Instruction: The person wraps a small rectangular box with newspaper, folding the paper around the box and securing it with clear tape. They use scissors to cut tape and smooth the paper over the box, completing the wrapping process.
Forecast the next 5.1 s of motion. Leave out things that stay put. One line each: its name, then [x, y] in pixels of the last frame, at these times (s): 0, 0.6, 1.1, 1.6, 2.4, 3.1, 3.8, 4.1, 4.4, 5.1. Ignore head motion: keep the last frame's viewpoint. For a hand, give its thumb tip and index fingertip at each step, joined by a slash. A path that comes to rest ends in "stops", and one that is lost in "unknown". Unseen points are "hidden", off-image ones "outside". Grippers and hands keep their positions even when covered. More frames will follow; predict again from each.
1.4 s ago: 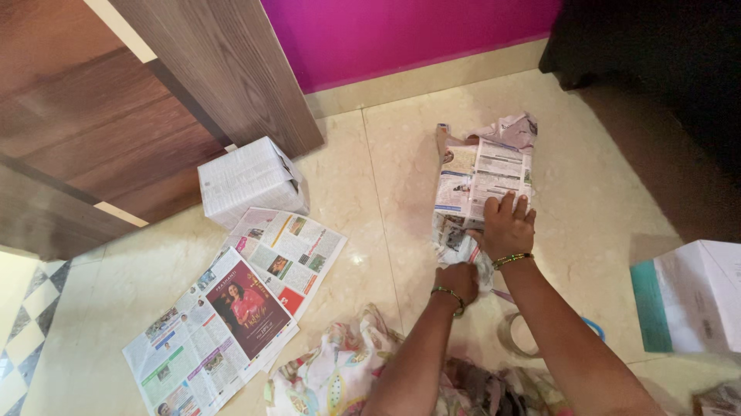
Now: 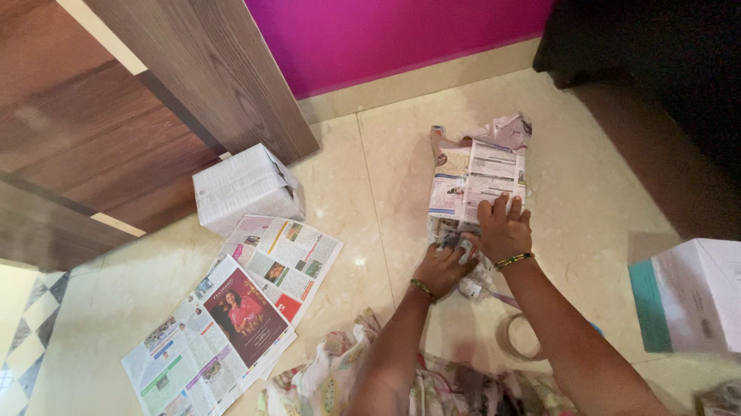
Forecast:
newspaper-wrapped box: [478, 192] [477, 191] [479, 191] [478, 192] [476, 195] [475, 194] [488, 207] [489, 223] [486, 229] [480, 230]
left hand: [463, 269]/[476, 261] [460, 258]/[462, 249] [460, 252]/[459, 245] [447, 234]/[436, 201] [457, 237]/[433, 203] [462, 237]/[433, 204] [475, 235]/[440, 188] [474, 245]/[443, 186] stops
right hand: [467, 238]/[490, 208] [468, 237]/[490, 209] [467, 237]/[490, 209] [469, 239]/[490, 211] [474, 239]/[490, 212] [486, 236]/[510, 205] [516, 244]/[527, 224] [525, 229]/[534, 228] [517, 231]/[526, 246] [494, 243]/[497, 200]

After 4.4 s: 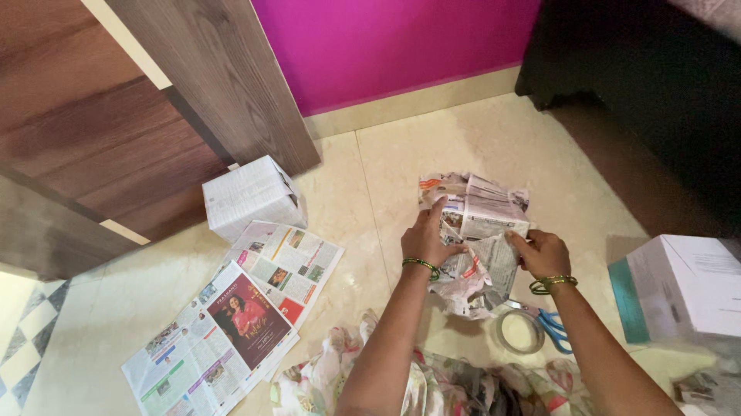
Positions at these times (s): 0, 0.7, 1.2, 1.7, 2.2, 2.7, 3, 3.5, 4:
left hand: [467, 250]/[441, 194] [466, 250]/[442, 190] [461, 251]/[437, 186] [467, 248]/[426, 195] [466, 234]/[431, 202] [454, 234]/[438, 201] [445, 237]/[435, 197] [447, 241]/[438, 199] [452, 247]/[439, 202]
right hand: [507, 234]/[515, 248] [487, 245]/[488, 206] [499, 239]/[495, 207] [477, 239]/[497, 206] [478, 234]/[497, 201] [482, 231]/[498, 195] [483, 232]/[496, 198] stops

